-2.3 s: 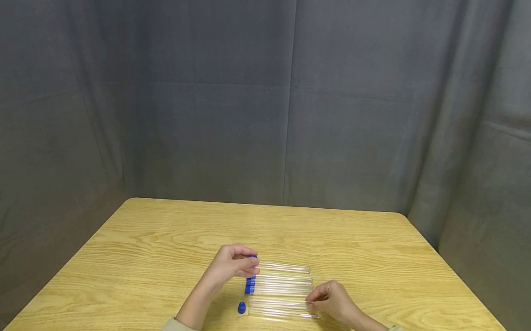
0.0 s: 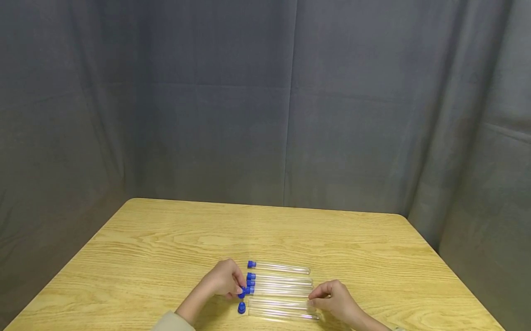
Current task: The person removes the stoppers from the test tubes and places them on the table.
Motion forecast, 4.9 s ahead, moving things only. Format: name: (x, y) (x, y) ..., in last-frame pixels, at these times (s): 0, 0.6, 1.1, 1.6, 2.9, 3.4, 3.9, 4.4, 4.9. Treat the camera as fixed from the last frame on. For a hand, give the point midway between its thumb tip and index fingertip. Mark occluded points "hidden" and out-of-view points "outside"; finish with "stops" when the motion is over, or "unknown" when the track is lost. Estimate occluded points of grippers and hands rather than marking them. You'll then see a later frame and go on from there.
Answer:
left hand: (245, 283) (246, 287) (245, 290) (244, 289) (249, 262) stops
right hand: (307, 293) (307, 293) (307, 294) (307, 292) (308, 282) (308, 285) stops

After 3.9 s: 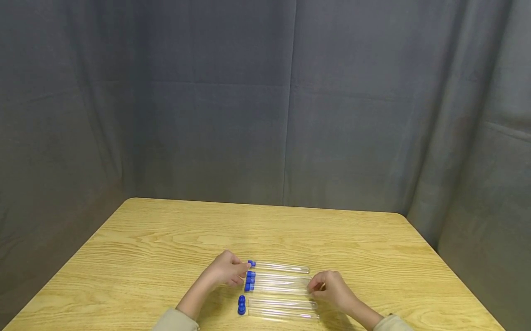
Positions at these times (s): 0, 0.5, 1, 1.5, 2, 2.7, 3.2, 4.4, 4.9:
blue stopper: (249, 289) (249, 288) (248, 287) (249, 272) (255, 258) (253, 246) (253, 241) (249, 241) (248, 240)
clear test tube: (282, 291) (282, 291) (282, 290) (283, 276) (289, 261) (289, 251) (289, 246) stops
left hand: (251, 263) (250, 264) (250, 264) (248, 261) (248, 252) (251, 235) (255, 235) stops
right hand: (308, 286) (306, 288) (304, 287) (306, 274) (314, 256) (317, 246) stops

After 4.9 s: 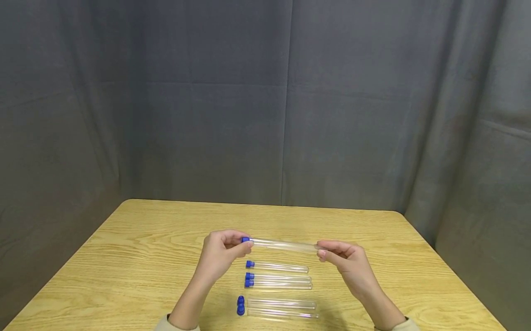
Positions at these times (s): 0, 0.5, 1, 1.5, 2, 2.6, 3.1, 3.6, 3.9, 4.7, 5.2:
clear test tube: (286, 246) (286, 245) (286, 245) (286, 246) (291, 243) (288, 247) (284, 252) (281, 260) (281, 266) (280, 280) (281, 284)
right hand: (316, 243) (316, 243) (316, 245) (315, 245) (320, 242) (317, 244) (312, 248) (309, 255) (309, 259) (307, 272) (307, 274)

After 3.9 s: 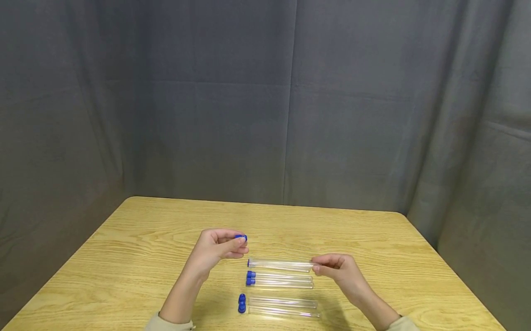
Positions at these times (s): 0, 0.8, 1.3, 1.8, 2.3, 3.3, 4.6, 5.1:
blue stopper: (241, 237) (243, 239) (243, 239) (243, 239) (243, 239) (243, 240) (244, 244) (245, 248)
clear test tube: (283, 265) (281, 279) (282, 283) (282, 287) (283, 290) stops
left hand: (248, 235) (249, 236) (250, 236) (250, 236) (249, 237) (249, 238) (250, 241) (251, 246)
right hand: (311, 258) (309, 271) (309, 273) (308, 275) (310, 280) (307, 286) (309, 284) (309, 282)

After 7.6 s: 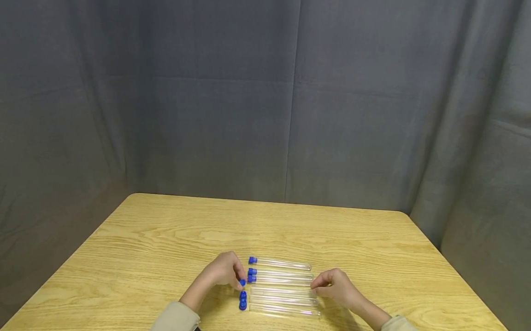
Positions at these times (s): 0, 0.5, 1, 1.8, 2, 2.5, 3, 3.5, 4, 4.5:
left hand: (246, 278) (246, 279) (246, 280) (242, 275) (245, 269) (254, 257) (249, 257) (249, 261) stops
right hand: (310, 282) (310, 282) (310, 283) (310, 279) (311, 269) (310, 266) (310, 269) (309, 274) (306, 278) (305, 279)

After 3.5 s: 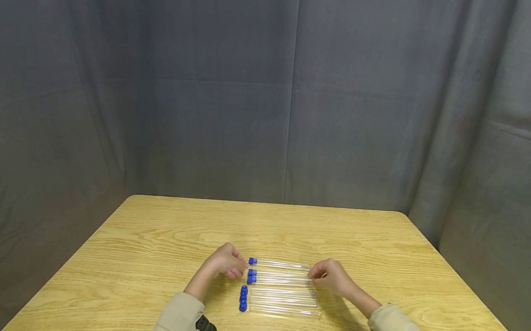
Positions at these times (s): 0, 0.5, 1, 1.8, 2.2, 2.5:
blue stopper: (251, 280) (251, 279) (251, 281) (251, 280) (253, 262) (254, 255)
clear test tube: (283, 282) (283, 282) (283, 284) (283, 280) (285, 267) (286, 258)
left hand: (249, 262) (250, 263) (251, 262) (250, 258) (251, 249) (254, 241)
right hand: (308, 274) (306, 278) (305, 279) (305, 275) (308, 262) (311, 252)

